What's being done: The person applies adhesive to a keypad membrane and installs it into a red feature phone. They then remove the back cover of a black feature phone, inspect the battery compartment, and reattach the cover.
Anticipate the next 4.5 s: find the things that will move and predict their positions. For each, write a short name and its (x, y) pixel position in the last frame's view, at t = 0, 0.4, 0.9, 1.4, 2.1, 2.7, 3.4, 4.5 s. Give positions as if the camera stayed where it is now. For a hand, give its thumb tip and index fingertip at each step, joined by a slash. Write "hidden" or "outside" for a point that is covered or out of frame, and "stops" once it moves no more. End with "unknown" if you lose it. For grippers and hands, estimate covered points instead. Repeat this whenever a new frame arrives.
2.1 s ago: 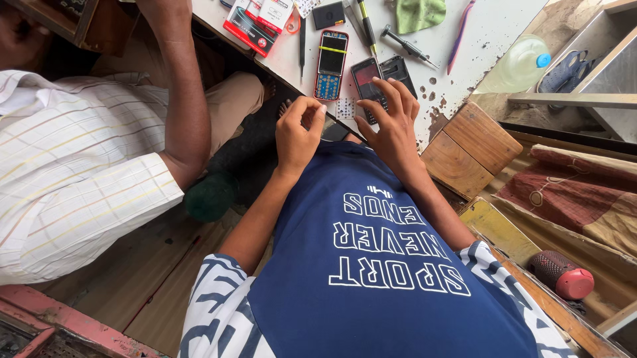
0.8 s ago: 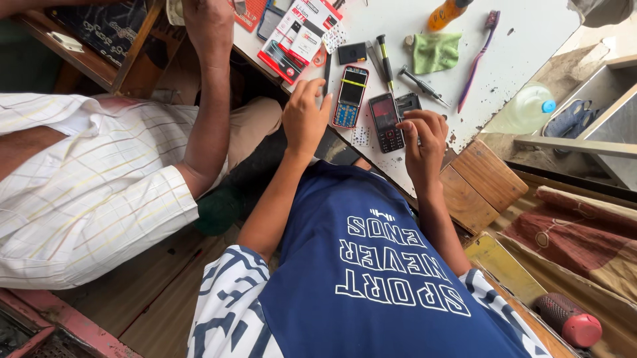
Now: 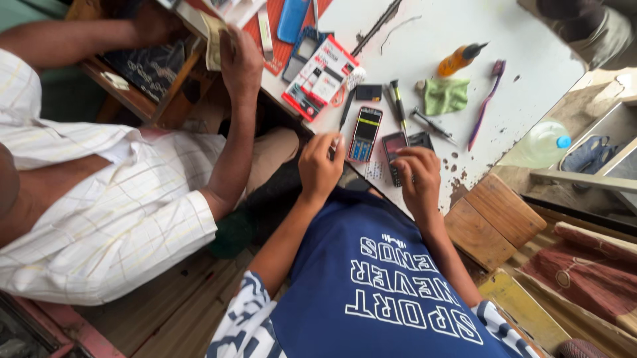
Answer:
left hand: (342, 139)/(340, 137) (325, 180)/(323, 178) (296, 213)/(298, 203) (294, 225)/(298, 216) (293, 219)/(291, 223) (292, 232)/(288, 235) (290, 213)/(289, 214) (313, 164)/(313, 171)
right hand: (398, 163)/(396, 164) (387, 185)/(386, 178) (463, 192)/(450, 197) (405, 259)/(406, 252) (397, 252)/(398, 247) (400, 258)/(398, 255) (420, 251)/(415, 250) (430, 258)/(421, 256)

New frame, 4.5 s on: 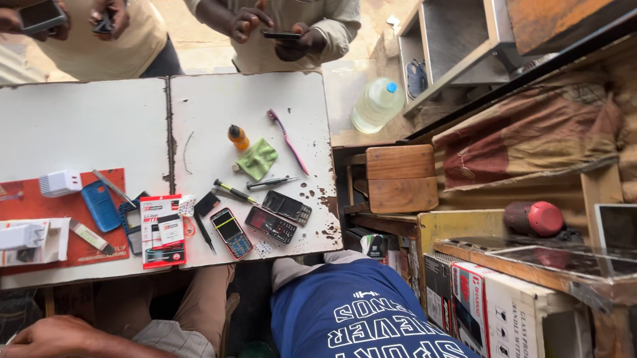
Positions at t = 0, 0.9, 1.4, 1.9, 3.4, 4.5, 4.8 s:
small white tube cap with pin: hidden hidden hidden hidden hidden (301, 228) (288, 213)
left hand: (266, 293)/(273, 295) (326, 218)/(315, 218) (324, 218)/(317, 220) (327, 219)/(319, 223) (345, 248)/(332, 248) (310, 229)/(290, 213) (285, 212)/(287, 212)
right hand: (411, 261)/(406, 264) (386, 270)/(379, 263) (423, 251)/(427, 249) (473, 255)/(482, 259) (375, 319)/(375, 311) (316, 193)/(313, 182) (326, 165)/(308, 171)

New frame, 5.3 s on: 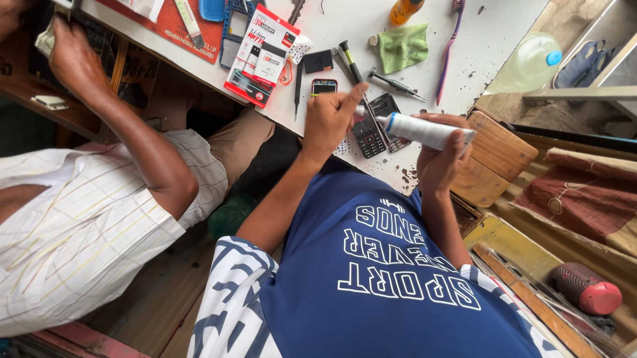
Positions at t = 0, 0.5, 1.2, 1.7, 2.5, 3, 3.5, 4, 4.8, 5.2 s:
white adhesive tube with blue band: (428, 132) (452, 125) (438, 124) (446, 132) (435, 152) (431, 150) (436, 145) (453, 141) (431, 159) (427, 156)
white dotted keypad membrane: (343, 146) (343, 146) (324, 149) (334, 133) (373, 107) (374, 107) (371, 108) (367, 111) (374, 105) (374, 107)
small white tube cap with pin: (359, 110) (363, 59) stops
left hand: (366, 91)/(352, 121) (332, 89)/(326, 91) (326, 155)/(322, 161) (330, 139)/(329, 118) (363, 120)/(358, 92) (364, 120)/(362, 93) (361, 121)/(356, 94) (356, 122)/(351, 95) (355, 116)/(353, 91) (356, 117)/(354, 92)
right hand: (464, 135)/(437, 120) (494, 129)/(463, 116) (477, 122)/(446, 112) (481, 135)/(453, 115) (463, 177)/(442, 137) (456, 172)/(436, 136) (462, 170)/(443, 132) (485, 164)/(464, 128) (456, 184)/(439, 146) (450, 179)/(433, 143)

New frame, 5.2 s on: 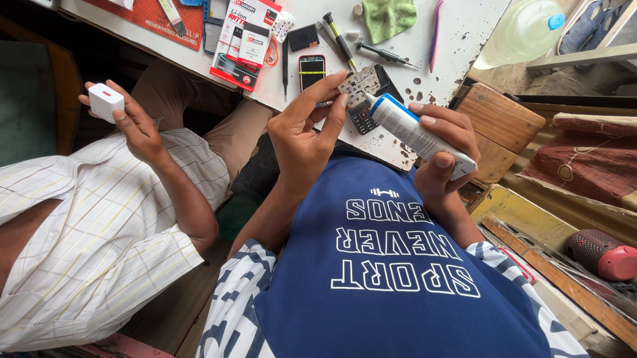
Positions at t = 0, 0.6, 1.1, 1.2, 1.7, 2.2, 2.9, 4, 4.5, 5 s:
white adhesive tube with blue band: (420, 135) (431, 132) (430, 132) (434, 130) (451, 118) (423, 156) (412, 151) (429, 140) (443, 139) (440, 134)
white dotted keypad membrane: (359, 87) (359, 87) (361, 87) (360, 87) (353, 86) (359, 77) (370, 78) (362, 74) (363, 75) (366, 78)
right hand: (444, 158)/(426, 121) (456, 155)/(438, 119) (455, 156)/(437, 120) (459, 156)/(442, 118) (483, 126)/(458, 103) (444, 180)/(432, 143) (429, 174)/(418, 140) (455, 151)/(437, 122) (473, 162)/(453, 123) (468, 158)/(450, 121)

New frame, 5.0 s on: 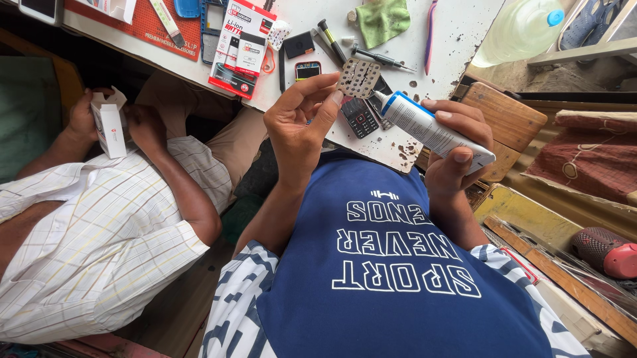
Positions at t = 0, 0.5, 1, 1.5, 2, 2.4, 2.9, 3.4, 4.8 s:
white adhesive tube with blue band: (436, 131) (445, 121) (492, 107) (414, 139) (413, 137) (429, 131) (432, 135) (454, 117) (424, 67)
white dotted keypad membrane: (359, 78) (359, 80) (364, 98) (373, 94) (374, 94) (371, 95) (372, 93) (372, 94) (301, 113)
left hand: (338, 98)/(335, 76) (338, 101)/(334, 79) (343, 100)/(348, 76) (350, 97)/(348, 71) (351, 99)/(350, 74) (351, 99)/(350, 76) (350, 99)/(349, 77) (346, 100)/(346, 80) (290, 112)/(288, 104)
right hand: (464, 154)/(446, 117) (476, 150)/(458, 108) (527, 128)/(508, 88) (434, 165)/(423, 124) (434, 160)/(422, 123) (450, 156)/(439, 116) (454, 162)/(443, 121) (483, 139)/(467, 100) (416, 72)/(434, 51)

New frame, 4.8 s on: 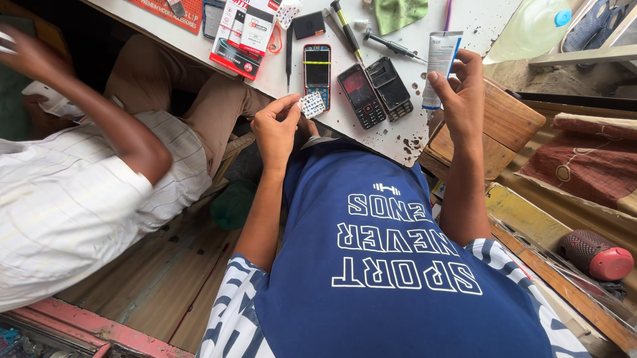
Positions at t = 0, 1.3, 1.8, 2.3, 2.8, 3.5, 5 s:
white adhesive tube with blue band: (440, 70) (486, 57) (485, 56) (484, 56) (494, 58) (473, 61) outside
small white tube cap with pin: (360, 25) (439, 51) (440, 57) (438, 57) (433, 61) (420, 69) hidden
left hand: (299, 102)/(297, 94) (421, 67)/(425, 51) (422, 70)/(426, 54) (422, 69)/(426, 55) (415, 72)/(420, 58) (411, 67)/(403, 79) (274, 103)/(273, 104)
right hand: (431, 74)/(452, 54) (497, 62)/(500, 44) (493, 61)/(497, 43) (492, 62)/(498, 44) (489, 66)/(512, 48) (469, 68)/(489, 47) (381, 11)/outside

